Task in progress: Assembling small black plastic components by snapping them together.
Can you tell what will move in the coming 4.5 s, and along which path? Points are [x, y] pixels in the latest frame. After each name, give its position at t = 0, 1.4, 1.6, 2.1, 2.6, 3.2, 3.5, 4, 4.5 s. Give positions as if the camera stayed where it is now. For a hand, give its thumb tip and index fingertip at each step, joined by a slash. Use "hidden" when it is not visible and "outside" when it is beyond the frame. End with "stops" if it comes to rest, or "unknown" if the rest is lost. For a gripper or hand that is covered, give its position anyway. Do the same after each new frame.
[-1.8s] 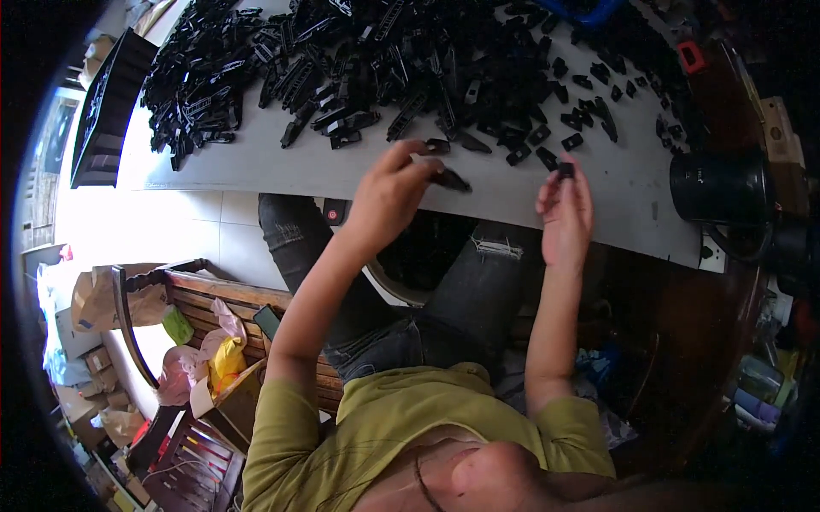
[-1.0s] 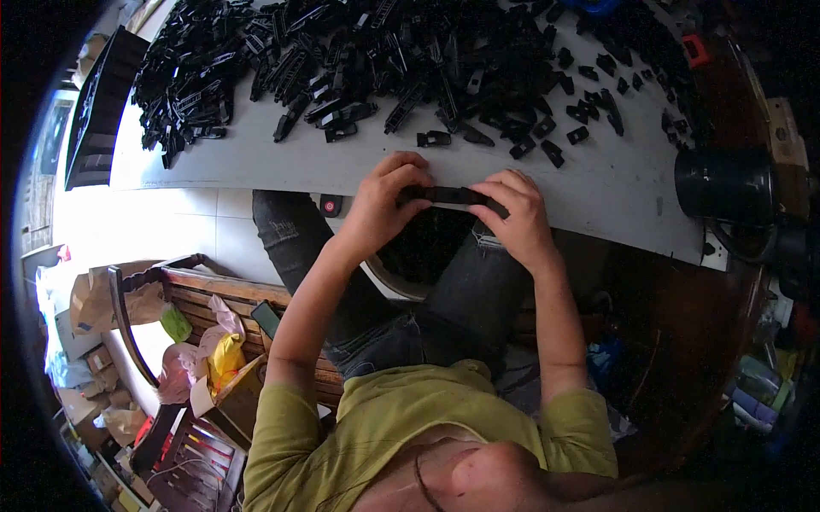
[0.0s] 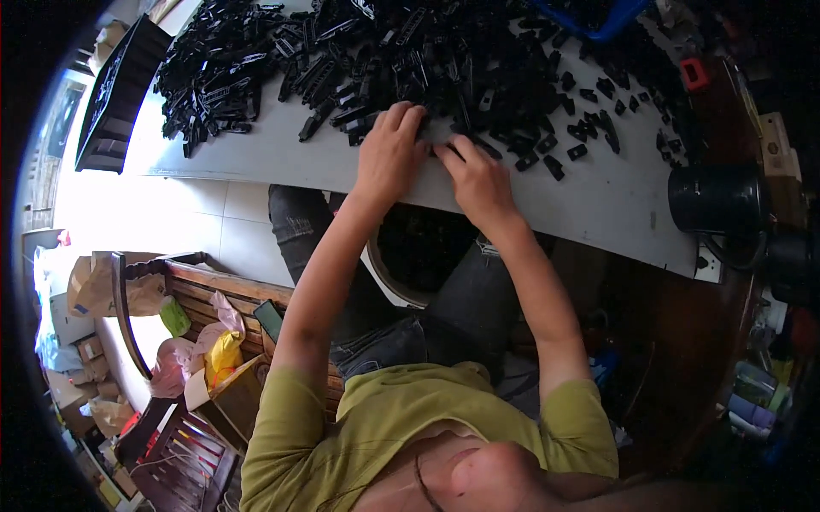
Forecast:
long black plastic piece: [487, 147] [464, 157] [445, 179] [449, 188] hidden hidden hidden hidden hidden
small black plastic clip: [525, 161] [523, 175] [480, 179] [482, 197] hidden hidden hidden hidden hidden
long black plastic piece: hidden [462, 114] [462, 114] [462, 114] [456, 121] [449, 162] [440, 189] hidden hidden
small black plastic clip: hidden [523, 150] [523, 150] [523, 150] [518, 157] [493, 172] [480, 193] hidden hidden
long black plastic piece: [365, 139] [365, 139] [365, 139] [365, 139] [365, 139] [365, 139] [365, 139] [362, 141] [421, 173]
small black plastic clip: hidden hidden hidden hidden hidden [461, 126] [461, 126] [460, 122] [451, 169]
left hand: [423, 138]/[422, 115] [462, 167]/[468, 149] [441, 184]/[446, 167] [438, 195]/[449, 170] [447, 137]/[458, 113] [433, 190]/[448, 168] [434, 202]/[437, 182] [379, 152]/[374, 128] [419, 184]/[423, 166]
right hand: [454, 163]/[443, 146] [514, 184]/[520, 164] [484, 190]/[493, 170] [473, 202]/[475, 184] [521, 166]/[517, 150] [484, 182]/[489, 167] [477, 202]/[477, 180] [454, 136]/[471, 133] [455, 174]/[459, 155]

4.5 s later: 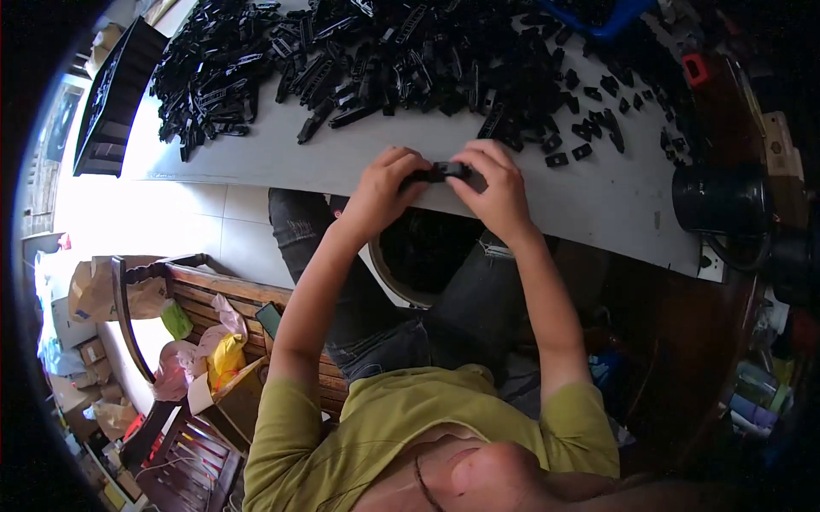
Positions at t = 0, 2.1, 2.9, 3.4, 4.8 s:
long black plastic piece: hidden [463, 172] [439, 190] [442, 202] hidden
small black plastic clip: hidden [502, 191] [476, 195] [468, 206] hidden
long black plastic piece: hidden hidden hidden [391, 141] [413, 190]
small black plastic clip: hidden [488, 133] [488, 133] [475, 157] [460, 193]
left hand: [420, 186]/[424, 167] [447, 174]/[446, 165] [437, 190]/[443, 175] [386, 163]/[386, 146] [426, 194]/[431, 176]
right hand: [457, 175]/[461, 156] [512, 170]/[510, 173] [469, 193]/[472, 174] [472, 167]/[478, 149] [459, 198]/[466, 182]

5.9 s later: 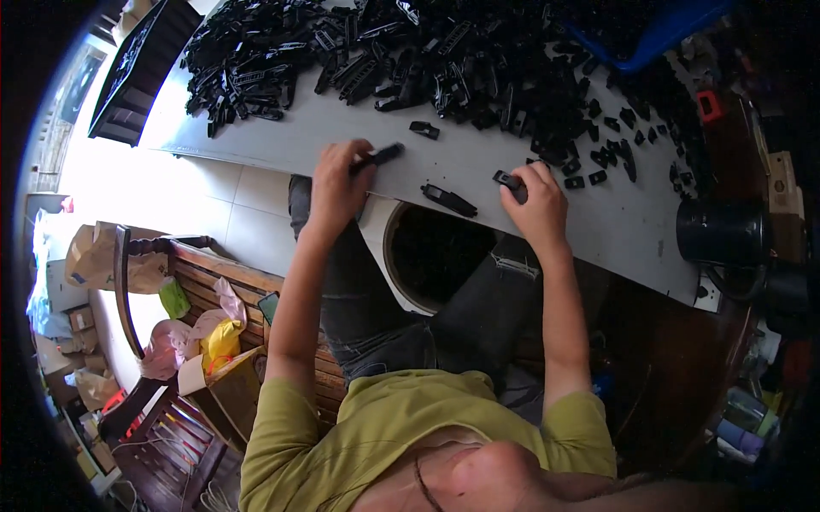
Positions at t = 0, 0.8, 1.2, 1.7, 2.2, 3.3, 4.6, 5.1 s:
long black plastic piece: [377, 157] [439, 184] hidden hidden hidden hidden hidden hidden
small black plastic clip: [509, 182] [477, 181] hidden hidden hidden hidden hidden hidden
long black plastic piece: [397, 104] [397, 104] [391, 103] [454, 183] [450, 188] hidden hidden hidden
small black plastic clip: [424, 129] [424, 129] [437, 140] [506, 187] [488, 197] hidden hidden hidden
long black plastic piece: hidden hidden hidden [407, 105] [407, 105] [444, 160] hidden hidden
small black plastic clip: hidden hidden hidden hidden hidden hidden [564, 185] [536, 208]
left hand: [370, 166]/[370, 148] [442, 196]/[446, 181] [397, 109]/[392, 94] [436, 192]/[451, 170] [439, 194]/[444, 180] [439, 176]/[446, 157] [453, 149]/[466, 121] [440, 149]/[448, 130]
right hand: [507, 185]/[514, 172] [464, 184]/[461, 164] [440, 147]/[435, 126] [505, 194]/[507, 179] [482, 204]/[487, 184] [543, 172]/[540, 162] [573, 194]/[575, 175] [534, 212]/[545, 198]

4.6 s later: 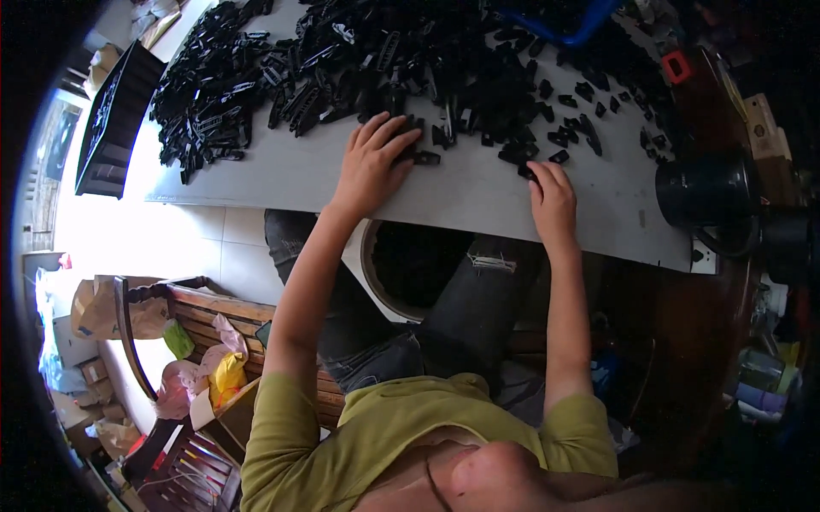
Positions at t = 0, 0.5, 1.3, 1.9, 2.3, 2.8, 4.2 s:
long black plastic piece: [407, 141] [410, 144] [436, 216] hidden hidden hidden hidden
small black plastic clip: [527, 172] [500, 201] [469, 220] hidden hidden hidden hidden
long black plastic piece: hidden hidden [372, 154] [383, 159] [405, 176] [421, 206] hidden
small black plastic clip: [427, 159] [427, 159] [427, 159] [431, 188] [477, 192] [464, 203] hidden
long black plastic piece: hidden hidden hidden [364, 137] [364, 137] [364, 137] [393, 173]
small black plastic clip: hidden hidden [428, 152] [428, 152] [428, 152] [428, 152] [464, 184]
left hand: [407, 158]/[413, 128] [394, 161]/[397, 141] [425, 226]/[431, 207] [377, 174]/[373, 152] [402, 194]/[406, 174] [409, 213]/[414, 195] [384, 179]/[385, 161]
right hand: [537, 179]/[535, 160] [499, 205]/[507, 189] [455, 228]/[456, 207] [432, 193]/[427, 177] [472, 199]/[480, 183] [461, 212]/[461, 191] [458, 182]/[462, 167]

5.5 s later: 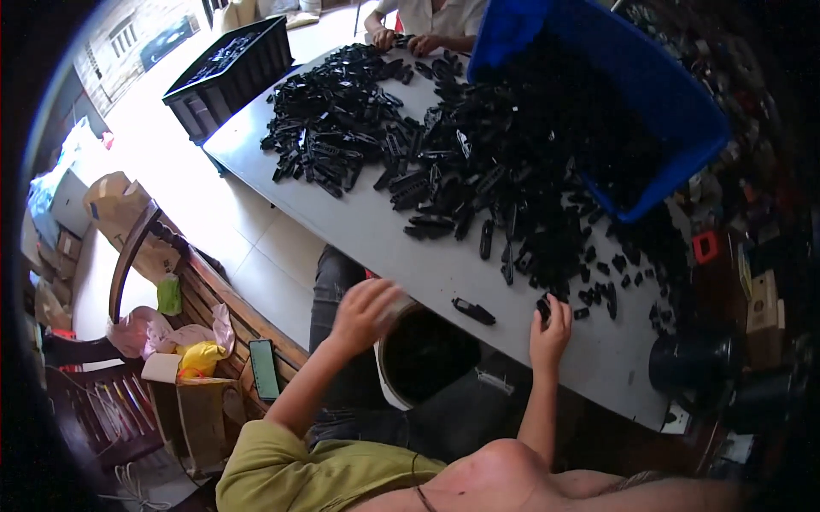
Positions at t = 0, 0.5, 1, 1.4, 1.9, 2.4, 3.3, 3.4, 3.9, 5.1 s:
small black plastic clip: [543, 310] [515, 278] [512, 285] [505, 289] [505, 291] [508, 285] [503, 293] [506, 296] [516, 278] hidden
long black plastic piece: hidden hidden hidden hidden [504, 268] [504, 268] [504, 268] [504, 268] [493, 288] hidden
left hand: [390, 313]/[397, 287] [341, 311]/[338, 278] [355, 254]/[352, 237] [356, 255]/[344, 243] [356, 256]/[343, 245] [355, 253]/[342, 242] [403, 310]/[416, 301] [439, 300]/[454, 289] [481, 296]/[487, 281] [480, 287]/[488, 278]
right hand: [538, 308]/[546, 297] [509, 276]/[515, 263] [500, 286]/[506, 273] [496, 287]/[502, 273] [495, 291]/[500, 275] [499, 287]/[505, 271] [497, 297]/[507, 285] [500, 301]/[510, 289] [511, 287]/[515, 269] [528, 272]/[516, 251]

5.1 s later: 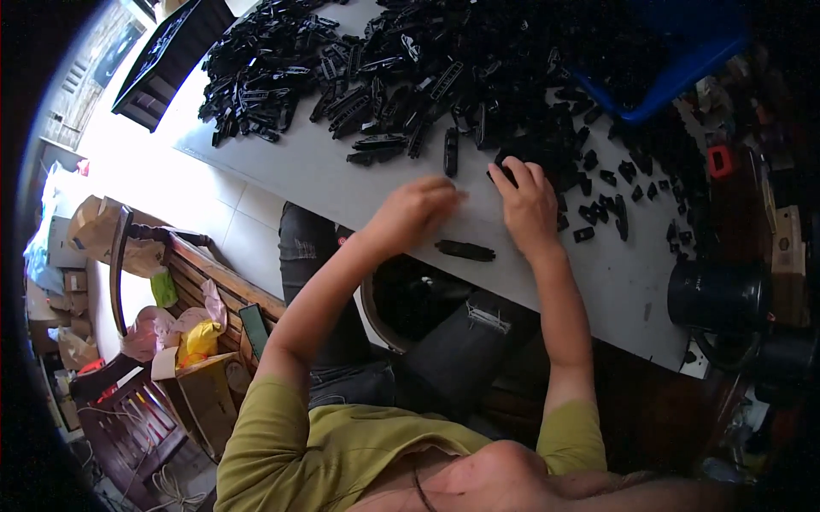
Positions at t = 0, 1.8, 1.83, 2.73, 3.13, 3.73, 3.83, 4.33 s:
long black plastic piece: [451, 151] [450, 212] [450, 213] hidden hidden hidden hidden hidden
small black plastic clip: [505, 173] [479, 217] [479, 218] hidden hidden hidden hidden hidden
long black plastic piece: hidden hidden hidden [409, 179] [446, 217] [448, 215] [451, 214] [445, 209]
small black plastic clip: hidden hidden hidden [519, 187] [474, 208] [485, 220] [488, 219] [478, 214]
left hand: [453, 213]/[462, 201] [446, 223]/[452, 205] [447, 223]/[452, 205] [411, 191]/[406, 168] [443, 222]/[450, 205] [449, 224]/[453, 205] [449, 226]/[453, 207] [445, 218]/[446, 198]
right hand: [514, 189]/[496, 165] [476, 223]/[477, 204] [478, 221]/[479, 202] [524, 199]/[522, 180] [478, 220]/[480, 201] [475, 225]/[479, 211] [480, 226]/[486, 211] [474, 219]/[476, 201]

